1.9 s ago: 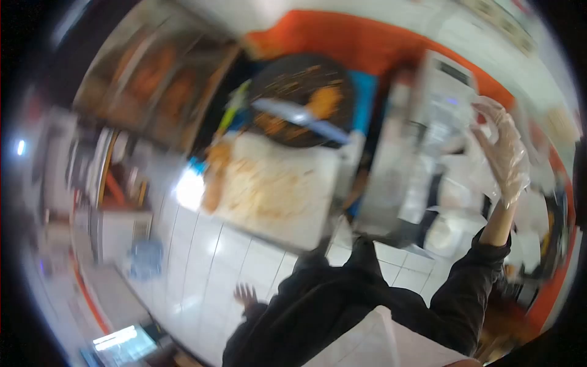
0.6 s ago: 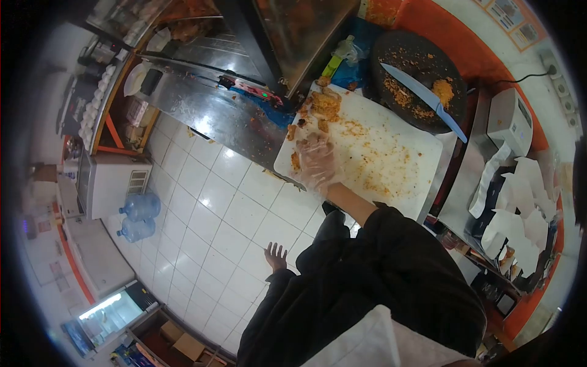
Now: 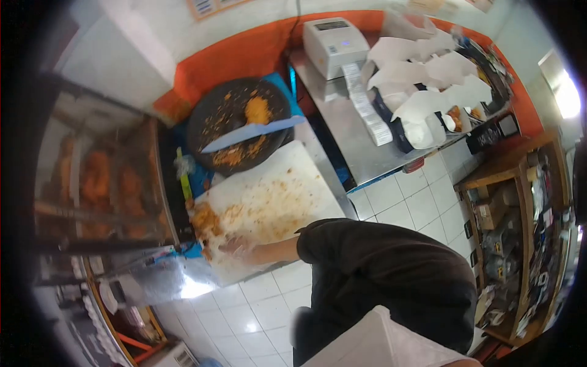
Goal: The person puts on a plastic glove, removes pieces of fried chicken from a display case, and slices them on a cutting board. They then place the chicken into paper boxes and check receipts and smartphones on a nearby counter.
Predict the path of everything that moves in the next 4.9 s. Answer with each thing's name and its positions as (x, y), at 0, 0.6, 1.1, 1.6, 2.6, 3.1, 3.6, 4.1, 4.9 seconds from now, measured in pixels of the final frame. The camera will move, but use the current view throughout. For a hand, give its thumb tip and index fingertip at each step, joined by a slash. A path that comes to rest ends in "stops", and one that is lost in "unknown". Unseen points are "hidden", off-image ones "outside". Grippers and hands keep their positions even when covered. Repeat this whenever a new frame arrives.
sliced fried chicken cutlet: (231, 246) (399, 143) (435, 86) (399, 65) stops
sliced fried chicken cutlet: (206, 220) (206, 220) (206, 220) (206, 220) (210, 223) (224, 220) (214, 224) (355, 116) (421, 77)
left hand: (283, 313)/(285, 305) (292, 266)/(293, 262) (309, 266)/(309, 266) (318, 287)/(320, 287) (302, 312)/(303, 309) (280, 300)/(281, 297) (307, 298)/(308, 296) (305, 273)/(304, 272) (320, 289)/(316, 288)
right hand: (227, 249)/(224, 242) (405, 143)/(391, 137) (441, 79)/(431, 75) (403, 61)/(390, 45) (218, 223)/(191, 210) (227, 225)/(211, 213) (221, 231)/(206, 215) (367, 116)/(338, 102) (426, 82)/(415, 64)

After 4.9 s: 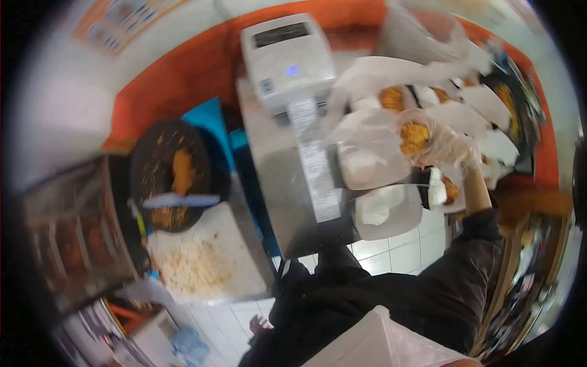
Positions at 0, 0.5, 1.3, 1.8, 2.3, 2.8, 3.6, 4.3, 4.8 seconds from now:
sliced fried chicken cutlet: (414, 138) (375, 163) stops
golden breaded chicken cutlet: (182, 172) (182, 172) (150, 180) (192, 272) stops
light blue kitchen knife: (182, 201) (182, 201) (182, 201) (182, 201) (194, 265) (200, 260) (199, 267) (208, 235) (187, 227)
left hand: (259, 313)/(257, 310) (263, 314)/(261, 312) (200, 329)/(198, 326) (165, 311)/(165, 310) (174, 289)/(159, 278) (182, 275)/(170, 261) (182, 286)/(167, 273) (182, 257)/(174, 241) (165, 313)/(151, 299)
right hand: (414, 157)/(408, 118) (323, 165)/(300, 143) (164, 172)/(143, 156) (174, 249)/(154, 238) (207, 283)/(188, 269) (223, 272)/(226, 273) (232, 276)/(209, 272) (226, 248)/(217, 245) (189, 265)/(169, 244)

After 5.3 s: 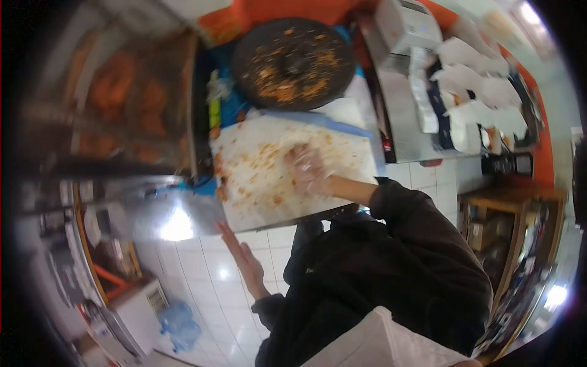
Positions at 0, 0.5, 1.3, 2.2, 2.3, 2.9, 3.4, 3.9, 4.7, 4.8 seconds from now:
golden breaded chicken cutlet: (297, 158) (294, 168) (471, 129) (462, 145) stops
sliding glass display case door: hidden hidden hidden (68, 188) (68, 188) (64, 188) (60, 195) (57, 201) (76, 166) (76, 166)
left hand: (240, 239)/(224, 219) (300, 217)/(275, 201) (358, 166)/(340, 148) (81, 202)/(67, 211) (76, 196)/(62, 206) (65, 195)/(53, 201) unknown
right hand: (292, 184)/(289, 147) (296, 170)/(288, 157) (467, 140)/(465, 121) (244, 141)/(234, 111) (191, 154)/(177, 125) (79, 185)/(68, 169) (96, 175)/(88, 154) (94, 144)/(99, 94) (95, 240)/(97, 171) (112, 259)/(112, 198)

